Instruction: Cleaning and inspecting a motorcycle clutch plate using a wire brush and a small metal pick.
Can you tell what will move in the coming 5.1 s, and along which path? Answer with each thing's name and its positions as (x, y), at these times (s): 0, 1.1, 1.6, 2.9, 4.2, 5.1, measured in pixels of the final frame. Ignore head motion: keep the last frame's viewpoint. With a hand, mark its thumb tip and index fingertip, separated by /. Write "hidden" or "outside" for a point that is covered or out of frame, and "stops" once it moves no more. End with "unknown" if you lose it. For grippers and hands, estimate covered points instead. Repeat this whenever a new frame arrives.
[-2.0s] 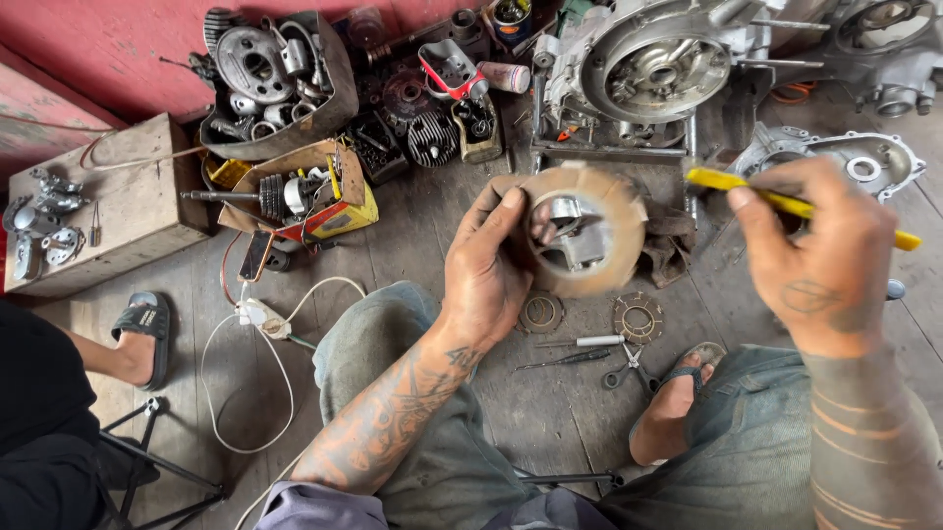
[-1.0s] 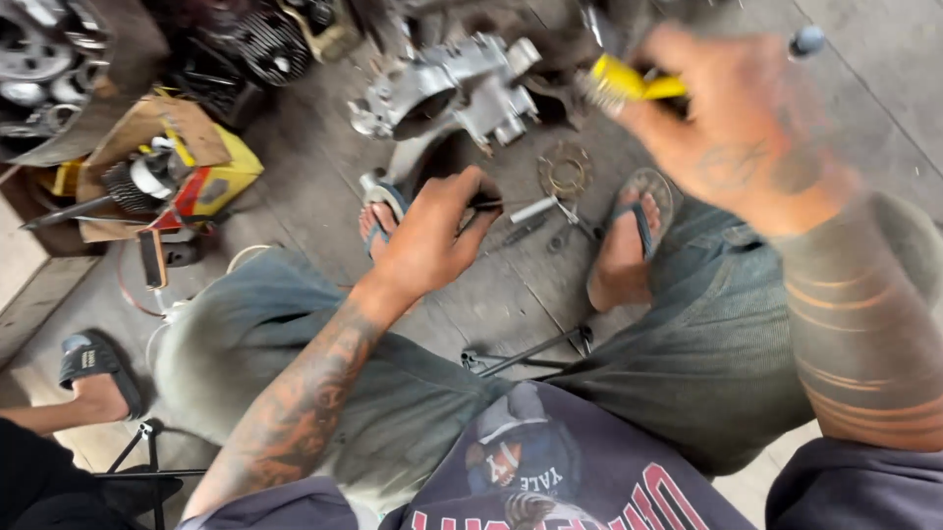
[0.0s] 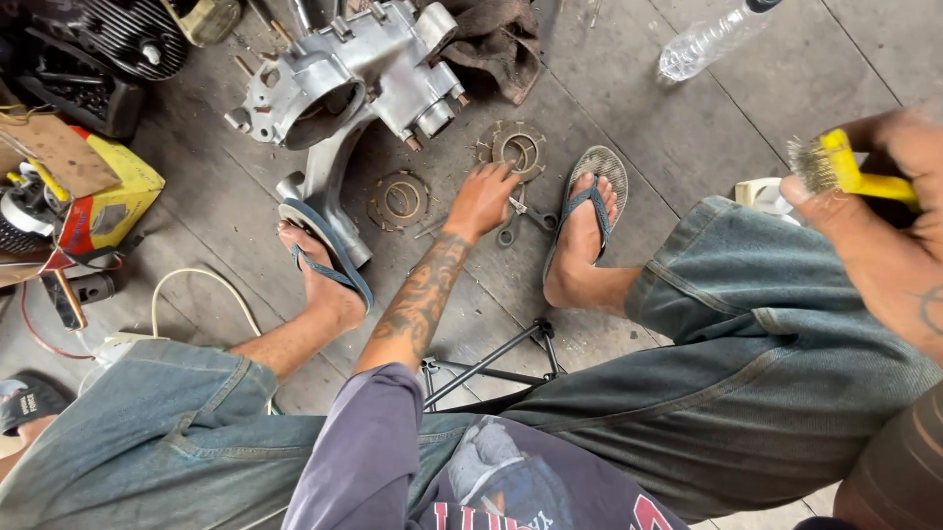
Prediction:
tan segmented clutch friction plate: (511, 150) (501, 182) stops
dark brown clutch plate: (399, 200) (412, 203) (396, 233) (131, 369) hidden hidden
yellow wire brush: (862, 177) (734, 191) (618, 249) (352, 449) stops
small metal pick: (433, 228) (433, 228) (433, 228) hidden (322, 240) (370, 197)
left hand: (501, 194)/(517, 179) (432, 221)/(397, 181) (392, 208)/(392, 217) (193, 292)/(209, 257) outside outside
right hand: (787, 184)/(818, 157) (711, 174)/(736, 142) (649, 219)/(686, 236) (476, 223)/(477, 215) (162, 502)/(212, 460) (279, 397)/(283, 396)

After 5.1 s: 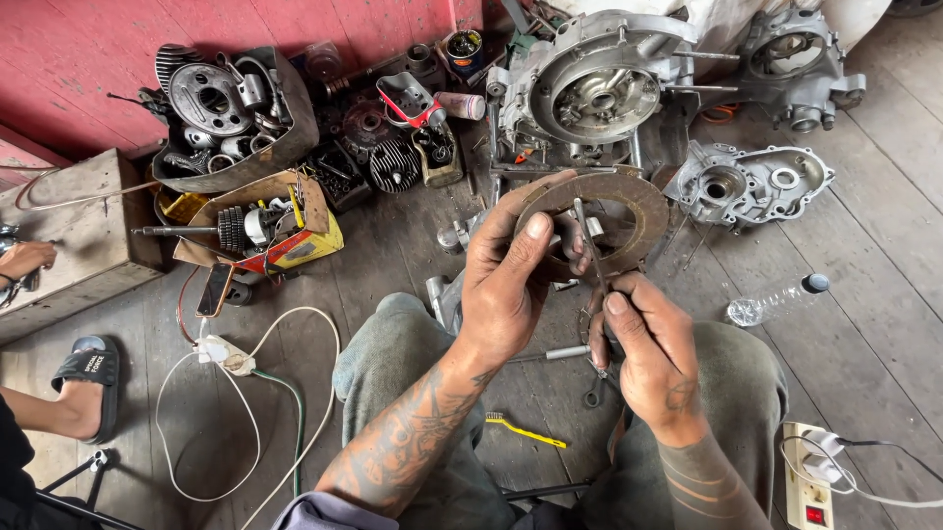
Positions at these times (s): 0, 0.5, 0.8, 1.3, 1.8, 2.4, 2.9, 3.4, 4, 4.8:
dark brown clutch plate: (595, 225) (592, 223) (587, 221) (585, 232) (585, 231) (602, 251) (567, 220) (599, 254) (605, 260) (610, 257)
small metal pick: (594, 262) (594, 255) (589, 256) (591, 260) (589, 261) (590, 261) (616, 256) (644, 284) (616, 281) (618, 272)
left hand: (545, 223)/(565, 177) (539, 220)/(560, 179) (536, 219)/(555, 177) (536, 223)/(564, 184) (530, 222)/(550, 216) (544, 230)/(567, 230) (511, 207)/(527, 217) (560, 241)/(579, 233) (563, 258)/(584, 241) (567, 262)/(580, 249)
right hand: (612, 296)/(586, 312) (614, 295)/(588, 304) (605, 291)/(620, 243) (608, 303)/(607, 267) (607, 306)/(597, 274) (606, 303)/(592, 293) (628, 304)/(639, 282) (653, 311)/(651, 293) (631, 299)/(631, 291) (632, 294)/(634, 293)

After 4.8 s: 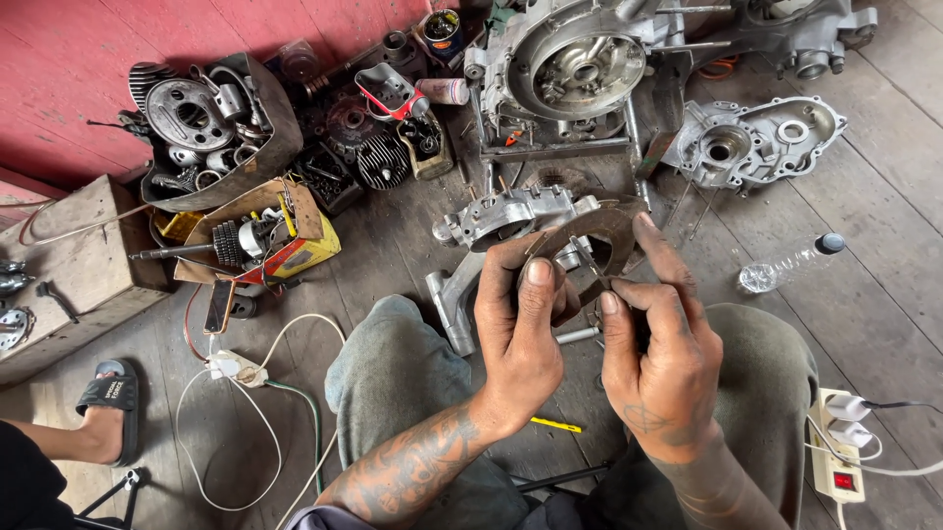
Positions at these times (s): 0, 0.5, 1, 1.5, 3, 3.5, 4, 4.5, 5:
dark brown clutch plate: (586, 256) (587, 255) (591, 252) (594, 262) (602, 268) (605, 272) stops
small metal pick: (597, 272) (598, 271) (602, 268) (607, 273) (609, 281) stops
left hand: (538, 268)/(554, 251) (542, 268)/(552, 271) (558, 270)/(570, 272) (558, 265)/(575, 276) (546, 273)/(563, 275) (555, 281)/(570, 280) (567, 297)/(579, 296) stops
right hand: (614, 294)/(617, 292) (615, 293)/(617, 291) (616, 298)/(612, 277) (618, 285)/(629, 308) (629, 296)/(622, 301) (633, 294)/(624, 295) (633, 297)/(641, 322) (629, 293)/(634, 315) (630, 288)/(635, 309)

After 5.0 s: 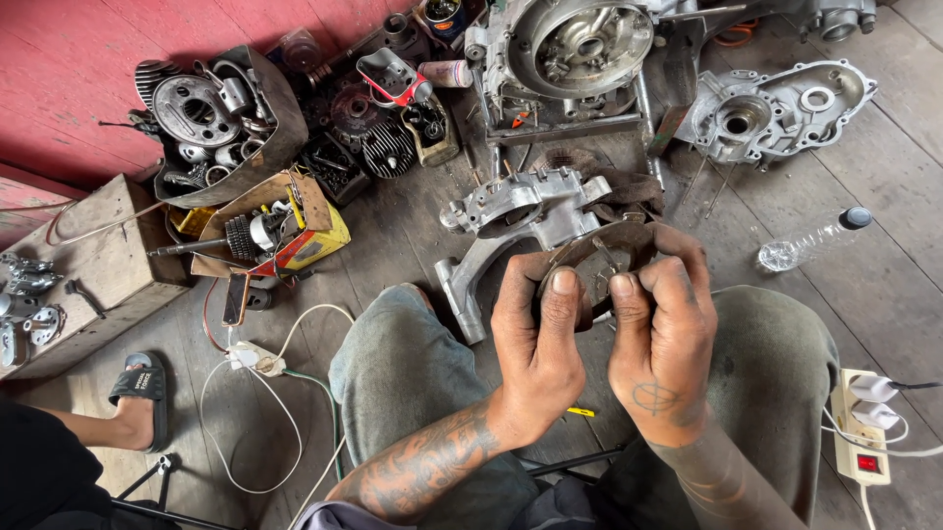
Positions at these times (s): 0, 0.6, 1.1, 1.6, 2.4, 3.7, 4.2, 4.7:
dark brown clutch plate: (601, 268) (611, 278) (612, 252) (589, 257) (600, 258) (602, 259) (598, 262) (586, 236)
small metal pick: (611, 266) (653, 229) (620, 255) (623, 262) (607, 259) (607, 261) (601, 262) (656, 261)
left hand: (561, 281)/(572, 286) (603, 290)/(612, 296) (560, 251)/(574, 260) (588, 241)/(545, 271) (537, 232)/(536, 273) (534, 236)/(541, 277) (533, 247)/(540, 283) (505, 218)/(531, 247)
right hand: (629, 277)/(635, 299) (662, 249)/(657, 276) (641, 257)/(654, 292) (641, 278)/(638, 297) (626, 268)/(630, 275) (628, 277)/(640, 293) (622, 276)/(632, 288) (670, 266)/(680, 299)

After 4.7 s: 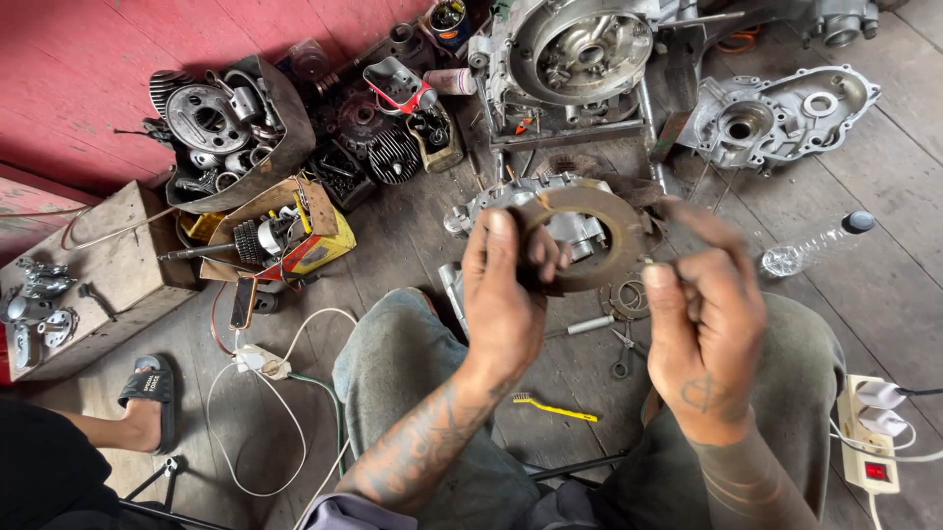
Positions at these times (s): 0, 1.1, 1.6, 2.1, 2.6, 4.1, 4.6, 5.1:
dark brown clutch plate: (579, 237) (593, 257) (598, 255) (609, 256) (603, 258) (591, 266) (574, 240) (590, 241)
small metal pick: (647, 261) (615, 252) (634, 245) (610, 251) (605, 255) (599, 258) (625, 245) (608, 248)
left hand: (500, 220)/(525, 248) (537, 210)/(574, 247) (556, 232)/(582, 223) (564, 245)/(572, 259) (559, 251)/(573, 260) (555, 264)/(577, 268) (542, 224)/(535, 248) (522, 211)/(561, 245)
right hand: (660, 265)/(671, 299) (633, 269)/(637, 295) (652, 257)/(666, 287) (628, 265)/(633, 280) (627, 268)/(621, 260) (614, 260)/(627, 293) (632, 251)/(645, 280) (621, 262)/(637, 299)

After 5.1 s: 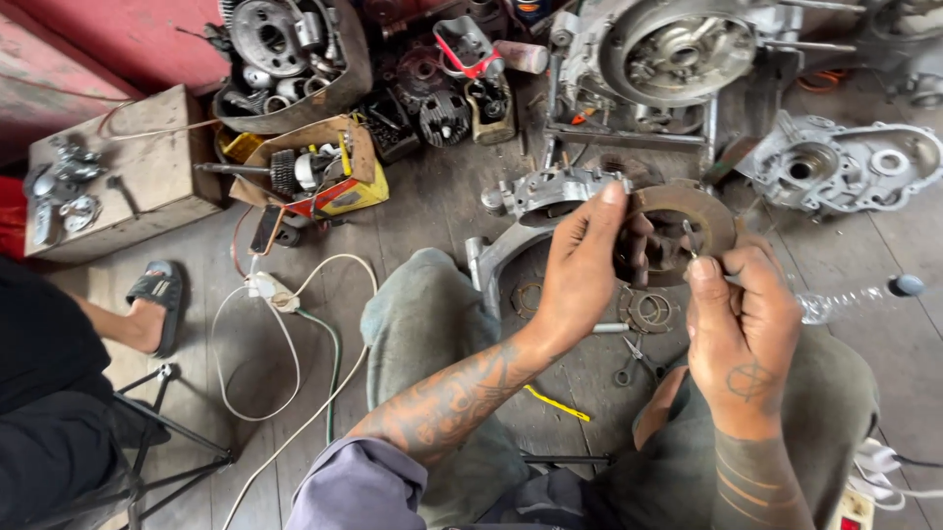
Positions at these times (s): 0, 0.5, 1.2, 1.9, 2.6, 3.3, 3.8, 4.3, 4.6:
dark brown clutch plate: (676, 234) (700, 246) (709, 256) (692, 259) (689, 249) (683, 262) (683, 245) (683, 243) (690, 266)
small metal pick: (693, 244) (684, 247) (721, 258) (712, 246) (688, 248) (682, 250) (692, 249) (691, 241) (695, 238)
left hand: (614, 189)/(642, 232) (637, 217)/(660, 240) (642, 236)/(658, 269) (653, 234)/(690, 225) (642, 230)/(662, 240) (643, 252)/(655, 268) (638, 228)/(645, 242) (636, 233)/(642, 244) (668, 281)/(678, 292)
right hand: (705, 261)/(707, 302) (706, 263)/(703, 270) (742, 265)/(731, 283) (728, 254)/(734, 284) (705, 257)/(717, 287) (696, 254)/(708, 288) (717, 251)/(723, 293) (689, 238)/(701, 272) (709, 245)/(713, 286)

